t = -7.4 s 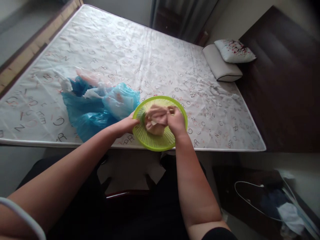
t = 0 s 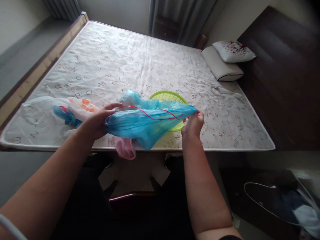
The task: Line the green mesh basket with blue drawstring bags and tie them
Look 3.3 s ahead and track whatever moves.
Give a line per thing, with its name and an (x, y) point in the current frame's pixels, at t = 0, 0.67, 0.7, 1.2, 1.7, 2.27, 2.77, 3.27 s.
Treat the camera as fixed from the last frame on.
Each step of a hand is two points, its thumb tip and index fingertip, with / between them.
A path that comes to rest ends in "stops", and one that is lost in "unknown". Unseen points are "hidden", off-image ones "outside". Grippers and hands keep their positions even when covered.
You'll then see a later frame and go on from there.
blue bag with red drawstring: (147, 122) (138, 127) (138, 127) (146, 126) (143, 124) (152, 124) (150, 116) (131, 121)
left hand: (118, 112)/(122, 107) (121, 106)/(134, 111) (119, 104)/(134, 109) (130, 114)/(128, 116) (126, 110)/(121, 111) (135, 128)/(134, 120) unknown
right hand: (191, 110)/(193, 109) (161, 118)/(159, 117) (162, 116)/(160, 116) (188, 105)/(183, 105) (167, 112)/(161, 126) (178, 109)/(172, 103) (192, 103)/(188, 104) (161, 126)/(158, 126)

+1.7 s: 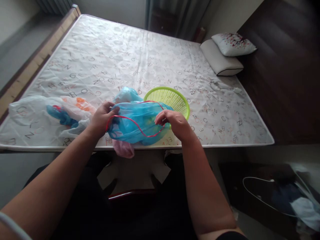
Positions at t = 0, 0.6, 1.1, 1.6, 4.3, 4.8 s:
blue bag with red drawstring: (139, 122) (149, 122) (146, 114) (127, 120) (160, 118) (161, 116)
left hand: (121, 108)/(116, 110) (132, 127)/(130, 118) unknown
right hand: (164, 109)/(158, 124) (175, 106)/(169, 100) (189, 99)/(185, 100) (158, 123)/(155, 123) (189, 116)/(189, 117) (186, 115)/(186, 110)

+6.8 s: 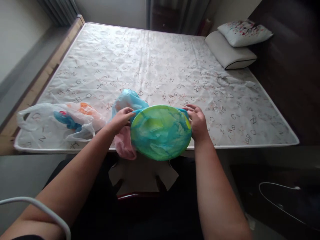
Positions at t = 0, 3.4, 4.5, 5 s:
green mesh basket: (161, 133) (157, 117) (153, 126) (154, 118)
blue bag with red drawstring: (161, 133) (148, 114) (143, 124) (147, 115)
white plastic bag with orange print: (67, 120) (151, 114) hidden hidden
left hand: (138, 113)/(135, 113) (153, 120)/(151, 114) unknown
right hand: (187, 111)/(186, 107) (170, 113)/(169, 105) (158, 121)/(153, 113) (171, 112)/(169, 104)

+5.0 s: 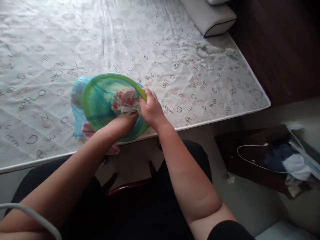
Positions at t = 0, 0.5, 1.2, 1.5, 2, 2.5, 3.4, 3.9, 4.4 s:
green mesh basket: (116, 108) (118, 104) (120, 97) (119, 99) (125, 99) (116, 98) (104, 99) (118, 98) (117, 96)
blue bag with red drawstring: (111, 107) (116, 98) (118, 97) (117, 98) (123, 98) (114, 97) (101, 98) (117, 98) (116, 96)
white plastic bag with orange print: hidden (126, 104) (127, 102) (127, 102) (130, 104) (122, 103) (111, 102) (121, 102) (120, 101)

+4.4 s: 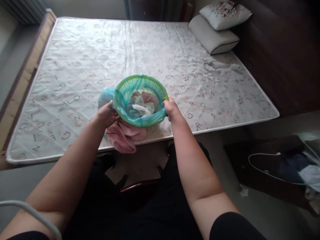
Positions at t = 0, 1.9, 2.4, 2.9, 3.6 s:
white plastic bag with orange print: (143, 105) (146, 101) (142, 99) (144, 100) (146, 99)
left hand: (115, 103)/(118, 105) (116, 102)/(112, 102) (107, 96)/(107, 91) (106, 95)/(112, 91) (128, 99)/(125, 91)
right hand: (162, 102)/(162, 100) (163, 103)/(164, 102) (157, 112)/(158, 110) (157, 112)/(157, 110) (163, 87)/(166, 96)

